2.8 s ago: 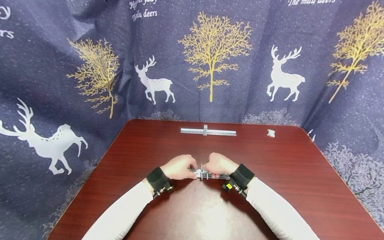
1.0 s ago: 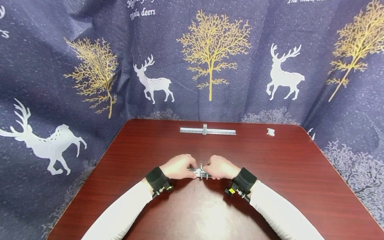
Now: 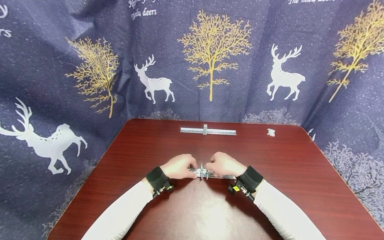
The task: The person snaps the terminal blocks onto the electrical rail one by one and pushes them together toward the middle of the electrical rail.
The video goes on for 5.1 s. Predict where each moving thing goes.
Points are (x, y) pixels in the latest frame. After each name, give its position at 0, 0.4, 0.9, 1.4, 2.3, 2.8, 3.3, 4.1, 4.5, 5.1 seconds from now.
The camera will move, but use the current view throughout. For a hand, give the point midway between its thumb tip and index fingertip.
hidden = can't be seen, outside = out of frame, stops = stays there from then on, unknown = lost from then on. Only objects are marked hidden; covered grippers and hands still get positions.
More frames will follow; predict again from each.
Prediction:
right hand: (210, 170) (217, 166) (229, 158) (239, 152) (263, 141) (271, 138) stops

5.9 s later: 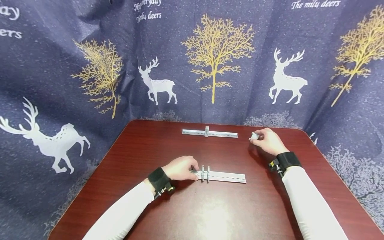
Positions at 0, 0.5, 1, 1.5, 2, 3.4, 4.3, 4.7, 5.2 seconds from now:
gray terminal block: (254, 137) (246, 139) (237, 141) (228, 145) (217, 152) (211, 159) (218, 157) (219, 158) (220, 164)
left hand: (197, 176) (197, 176) (197, 177) (198, 168) (203, 154) (205, 159) (202, 162) (200, 170) (200, 178)
right hand: (253, 137) (244, 140) (235, 141) (226, 146) (215, 154) (212, 160) (219, 159) (222, 158) (222, 163)

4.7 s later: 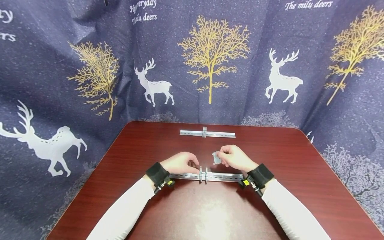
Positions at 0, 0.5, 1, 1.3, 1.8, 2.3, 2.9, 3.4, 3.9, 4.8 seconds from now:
gray terminal block: (217, 158) (217, 164) (215, 169) (213, 172) (212, 174) stops
left hand: (198, 171) (197, 178) stops
right hand: (219, 158) (219, 163) (218, 168) (216, 170) (213, 172) (212, 174) stops

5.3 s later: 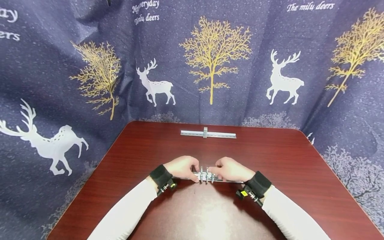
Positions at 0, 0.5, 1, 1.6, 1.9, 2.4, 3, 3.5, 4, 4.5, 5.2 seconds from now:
slotted metal DIN rail: (206, 177) (206, 176) (207, 177) (207, 177) (207, 177) (207, 177) (207, 177) (207, 177) (207, 177) (207, 176) (207, 155)
gray terminal block: (202, 175) (202, 175) (201, 175) (204, 175) (205, 175) (206, 175) (206, 175) (206, 175) (206, 175) (206, 174) (207, 153)
gray terminal block: (207, 175) (207, 175) (207, 175) (207, 175) (207, 175) (207, 175) (207, 175) (207, 175) (207, 175) (208, 174) (208, 153)
gray terminal block: (213, 175) (213, 175) (213, 175) (211, 175) (209, 175) (209, 175) (209, 175) (209, 175) (209, 175) (209, 174) (209, 153)
left hand: (197, 179) (198, 177) (199, 179) (201, 179) (202, 179) (203, 178) (198, 177) (186, 176) (175, 177) (175, 175) (179, 155)
right hand: (213, 175) (219, 179) (218, 179) (213, 180) (211, 180) (210, 180) (214, 180) (231, 176) (238, 181) (239, 181) (234, 159)

